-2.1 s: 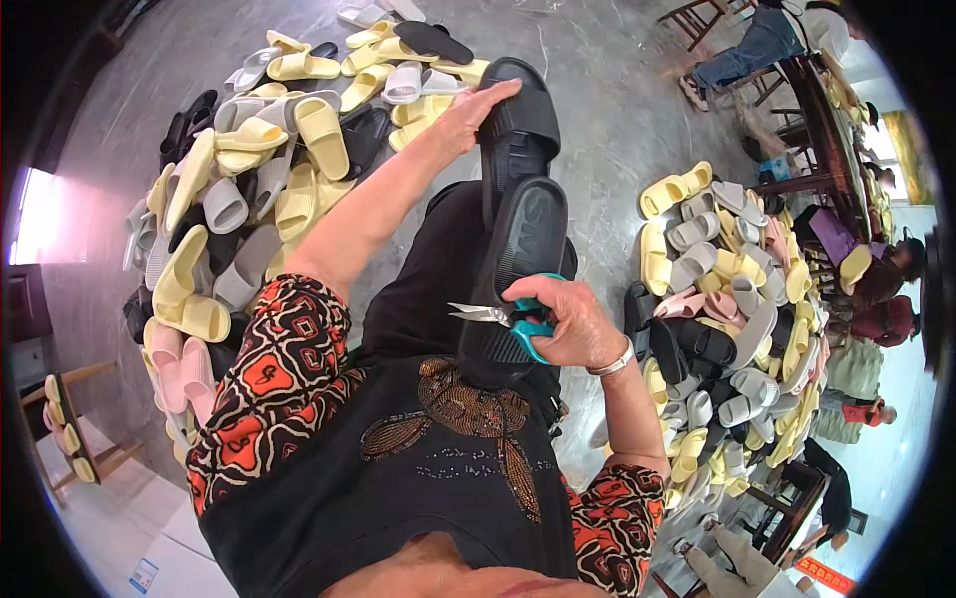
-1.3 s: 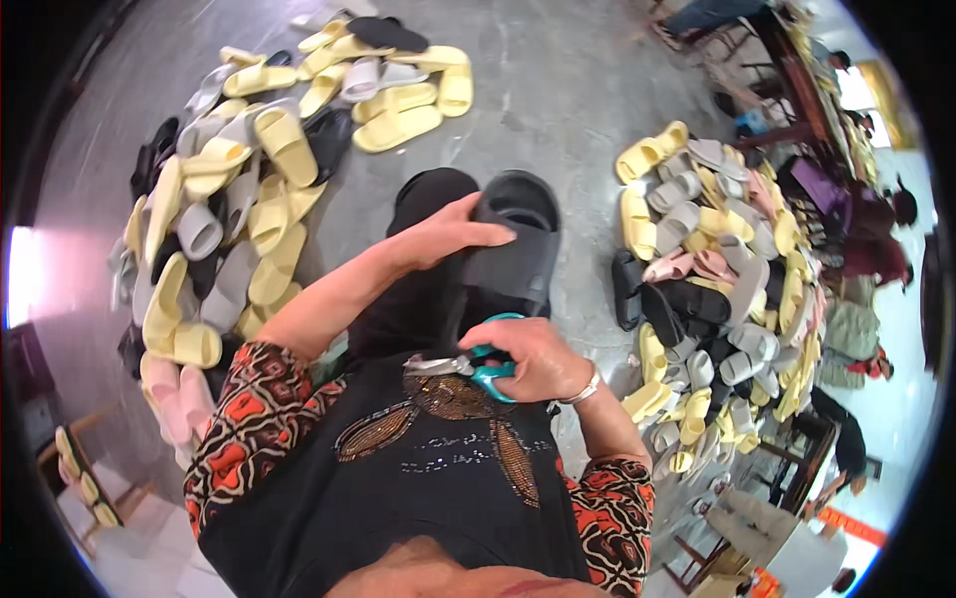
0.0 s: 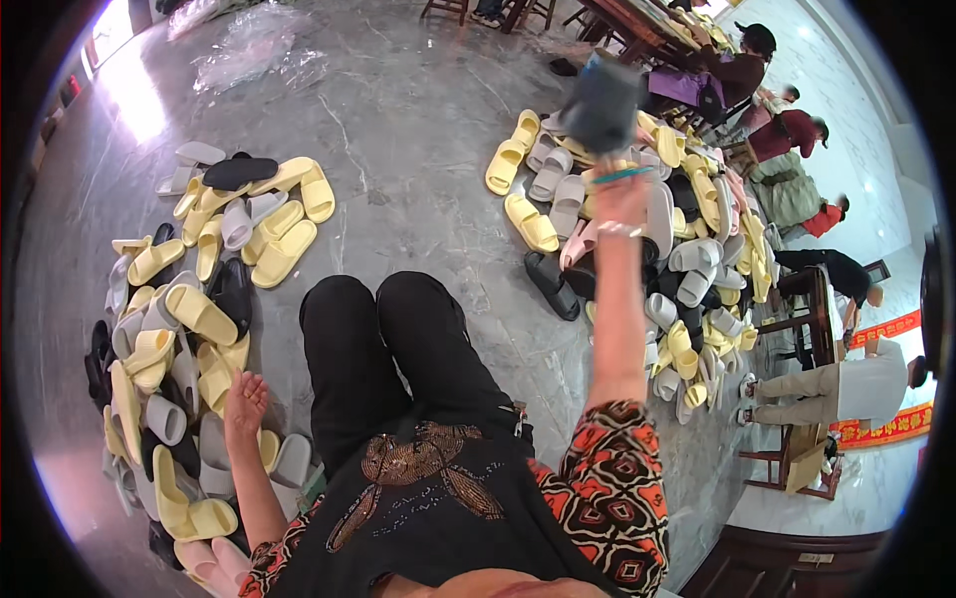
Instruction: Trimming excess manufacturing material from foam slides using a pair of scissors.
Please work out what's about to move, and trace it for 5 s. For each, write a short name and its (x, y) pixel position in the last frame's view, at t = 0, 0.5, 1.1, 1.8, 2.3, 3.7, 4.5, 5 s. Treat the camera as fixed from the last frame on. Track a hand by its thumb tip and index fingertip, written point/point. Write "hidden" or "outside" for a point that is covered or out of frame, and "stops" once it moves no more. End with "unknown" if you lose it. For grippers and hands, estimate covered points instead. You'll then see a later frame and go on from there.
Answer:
teal-handled scissors: (620, 175) (509, 312) (503, 310) (507, 336) (504, 330) (442, 398) (309, 330) (304, 280)
black foam slide: (605, 93) (685, 164) (685, 164) (685, 164) (685, 164) hidden hidden hidden
black foam slide: (600, 120) (688, 173) (688, 173) (688, 173) (688, 173) hidden hidden hidden
light gray foam slide: (291, 460) (291, 460) (291, 460) (295, 450) (232, 363) (347, 430) (362, 418) (358, 412)
light gray foam slide: hidden hidden hidden hidden (251, 435) (329, 375) (329, 375) (341, 334)
left hand: (235, 372)/(249, 377) (272, 463)/(261, 471) (281, 492)/(257, 476) (269, 459)/(264, 464) (184, 370)/(194, 369) (419, 450)/(416, 412) (419, 433)/(424, 414) (400, 430)/(407, 408)
right hand: (634, 165)/(621, 157) (512, 288)/(510, 296) (497, 290)/(496, 296) (494, 319)/(494, 326) (495, 315)/(495, 321) (464, 410)/(441, 404) (310, 356)/(297, 306) (310, 286)/(300, 268)

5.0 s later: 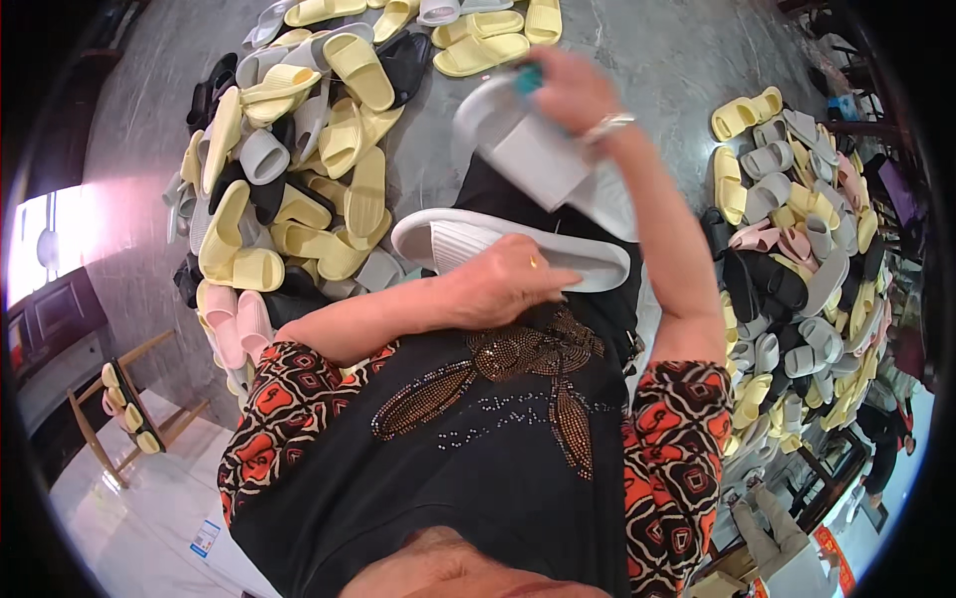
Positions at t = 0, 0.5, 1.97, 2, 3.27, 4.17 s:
teal-handled scissors: (529, 78) (800, 278) (644, 279) (652, 274) (667, 230) (686, 303)
light gray foam slide: (545, 157) (748, 201) (597, 246) (605, 241) hidden hidden
left hand: (548, 297)/(570, 280) (439, 76)/(453, 62) (414, 190)/(436, 183) (415, 187)/(437, 181) (323, 264)/(339, 263) (374, 221)/(353, 225)
right hand: (533, 87)/(530, 64) (813, 249)/(810, 230) (626, 267)/(650, 256) (632, 263)/(649, 250) (662, 240)/(670, 220) (690, 283)/(681, 291)

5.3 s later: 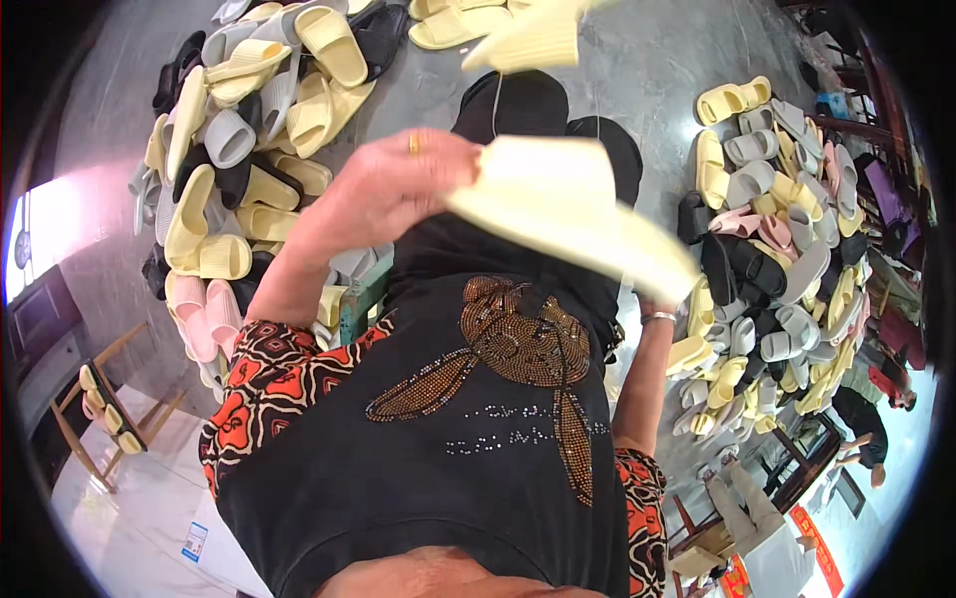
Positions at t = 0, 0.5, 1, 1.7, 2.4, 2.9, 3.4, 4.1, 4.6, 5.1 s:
teal-handled scissors: hidden (671, 290) (594, 257) (576, 260) (568, 188) (681, 200) (687, 194) (695, 186) (665, 261) (674, 196)
yellow foam slide: (568, 212) (544, 290) (543, 327) (543, 330) (418, 172) (461, 103) (522, 145) (517, 131) (511, 141) (520, 127)
yellow foam slide: (538, 33) (578, 190) (578, 190) (578, 190) (565, 221) (615, 216) (683, 190) (628, 186) (593, 210) (602, 175)
left hand: (457, 195)/(471, 175) (468, 281)/(491, 278) (482, 365)/(517, 364) (484, 375)/(519, 373) (319, 244)/(322, 215) (367, 148)/(376, 122) (433, 132)/(440, 126) (443, 131)/(453, 131) (435, 132)/(460, 117) (466, 68)/(488, 67)
right hand: (663, 260)/(657, 257) (679, 295)/(666, 258) (587, 277)/(570, 259) (568, 278)/(563, 278) (554, 188)/(551, 141) (657, 202)/(670, 163) (753, 228)/(747, 196) (695, 204)/(689, 180) (685, 248)/(667, 228) (664, 175)/(677, 163)

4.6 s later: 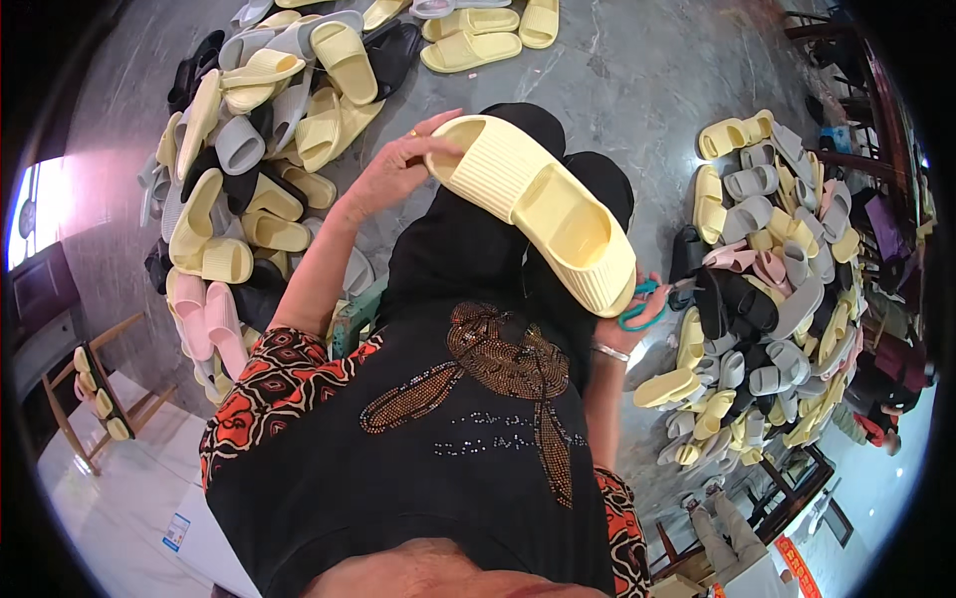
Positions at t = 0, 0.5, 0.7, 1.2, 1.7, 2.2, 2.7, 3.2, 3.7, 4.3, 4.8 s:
teal-handled scissors: (650, 299) (661, 237) (633, 207) (555, 204) (845, 324) (694, 284) (689, 264) (674, 264) (669, 270) (713, 303) (523, 280)
yellow foam slide: (505, 179) (515, 165) (501, 150) (434, 178) (903, 258) hidden hidden hidden hidden hidden hidden
yellow foam slide: (583, 247) (592, 214) (571, 191) (506, 227) (884, 276) hidden hidden hidden hidden hidden hidden
pink foam slide: (224, 329) (224, 329) (224, 329) (224, 329) (224, 329) (224, 329) (224, 329) (222, 339) (230, 224) (403, 254) (368, 264)
pink foam slide: (187, 311) (187, 311) (187, 311) (187, 311) (187, 311) (187, 311) (187, 311) (187, 311) (285, 66) (497, 256) (497, 256)
left hand: (433, 166)/(458, 153) (466, 105)/(488, 103) (455, 103)/(469, 96) (399, 124)/(416, 120) (315, 157)/(329, 159) (293, 270)/(281, 276) (257, 304)/(240, 319) (215, 303)/(214, 314) (268, 194)/(276, 183) (399, 264)/(396, 247) (371, 271)/(370, 253)
right hand: (670, 287)/(654, 267) (653, 216)/(667, 204) (619, 185)/(639, 174) (543, 230)/(557, 193) (842, 304)/(839, 296) (707, 265)/(695, 264) (698, 241)/(684, 245) (686, 240)/(673, 247) (681, 249)/(671, 255) (737, 298)/(715, 277) (565, 238)/(482, 287)

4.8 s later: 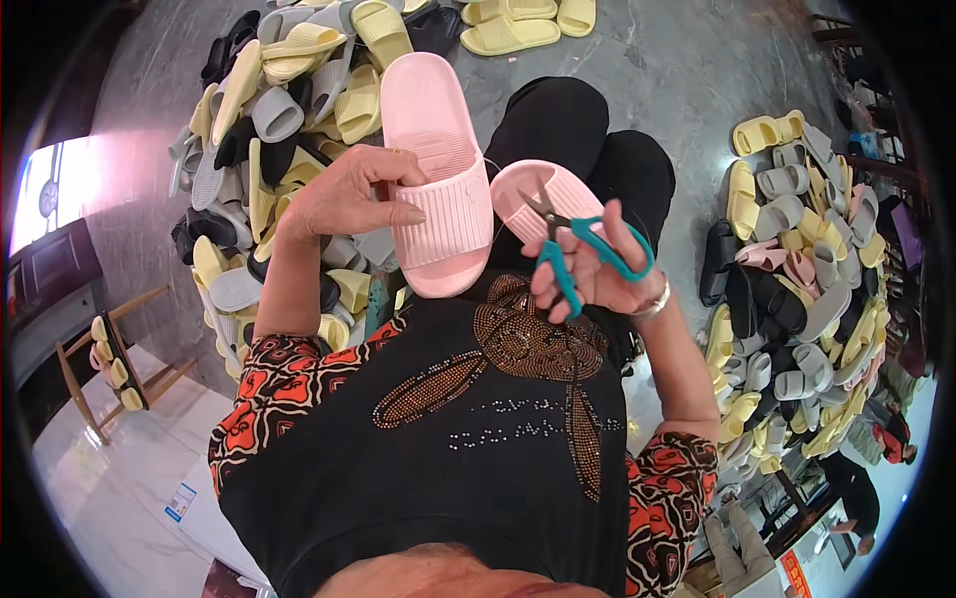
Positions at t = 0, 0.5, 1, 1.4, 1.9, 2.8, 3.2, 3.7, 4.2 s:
teal-handled scissors: (575, 239) (573, 248) (705, 224) (715, 226) (752, 384) (657, 295) (647, 251) (862, 341) (709, 280)
pink foam slide: (436, 175) (418, 159) (220, 107) (607, 129) (695, 298) (616, 259) (628, 220) (885, 296) hidden
pink foam slide: (553, 212) (553, 212) (553, 212) (553, 212) (562, 226) (548, 206) (508, 181) (901, 232) hidden
left hand: (420, 219)/(420, 203) (410, 219)/(412, 201) (209, 98)/(219, 80) (582, 152)/(583, 133) (511, 162)/(510, 163) (515, 166)/(521, 129) (475, 149)/(484, 143) (402, 131)/(412, 140) (382, 200)/(381, 208)
right hand: (618, 197)/(532, 247) (626, 198)/(535, 260) (738, 207)/(674, 184) (689, 211)/(706, 177) (748, 355)/(758, 334) (640, 285)/(663, 270) (625, 237)/(645, 212) (884, 338)/(879, 326) (709, 267)/(706, 259)

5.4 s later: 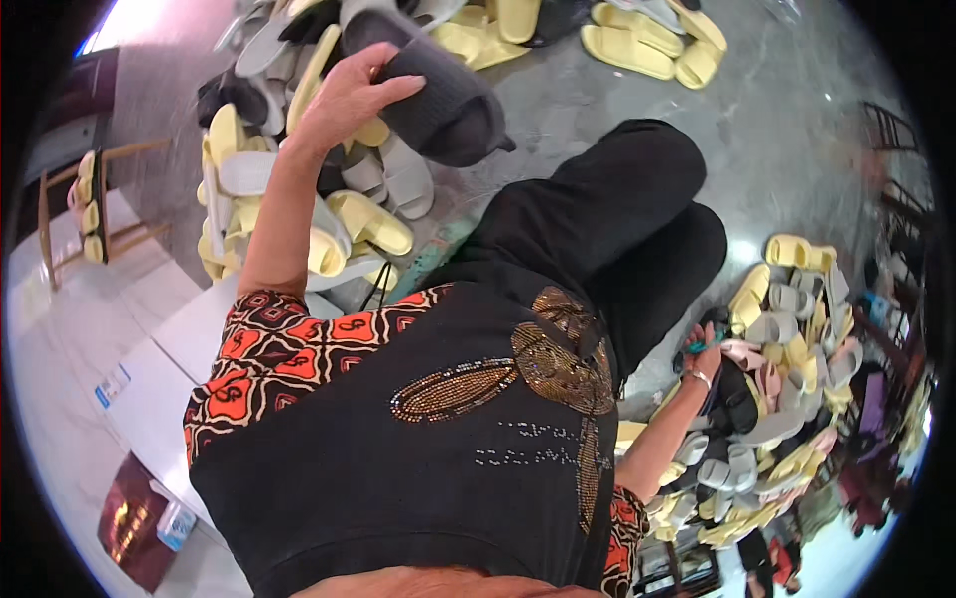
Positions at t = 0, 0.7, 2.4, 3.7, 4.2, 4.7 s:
teal-handled scissors: (699, 345) (710, 389) (767, 300) (799, 304) (722, 271) (733, 286)
black foam slide: (426, 90) (625, 305) (743, 129) (720, 252) (663, 247) (678, 261)
black foam slide: hidden (660, 189) (660, 189) (592, 230) (581, 250) (586, 249)
left hand: (415, 84)/(409, 75) (589, 349)/(588, 346) (722, 71)/(713, 66) (551, 166)/(540, 175) (570, 237)/(562, 220) (572, 241)/(579, 223)
right hand: (710, 324)/(706, 326) (723, 377)/(722, 369) (754, 289)/(779, 275) (789, 284)/(795, 280) (701, 257)/(725, 248) (711, 287)/(739, 261)

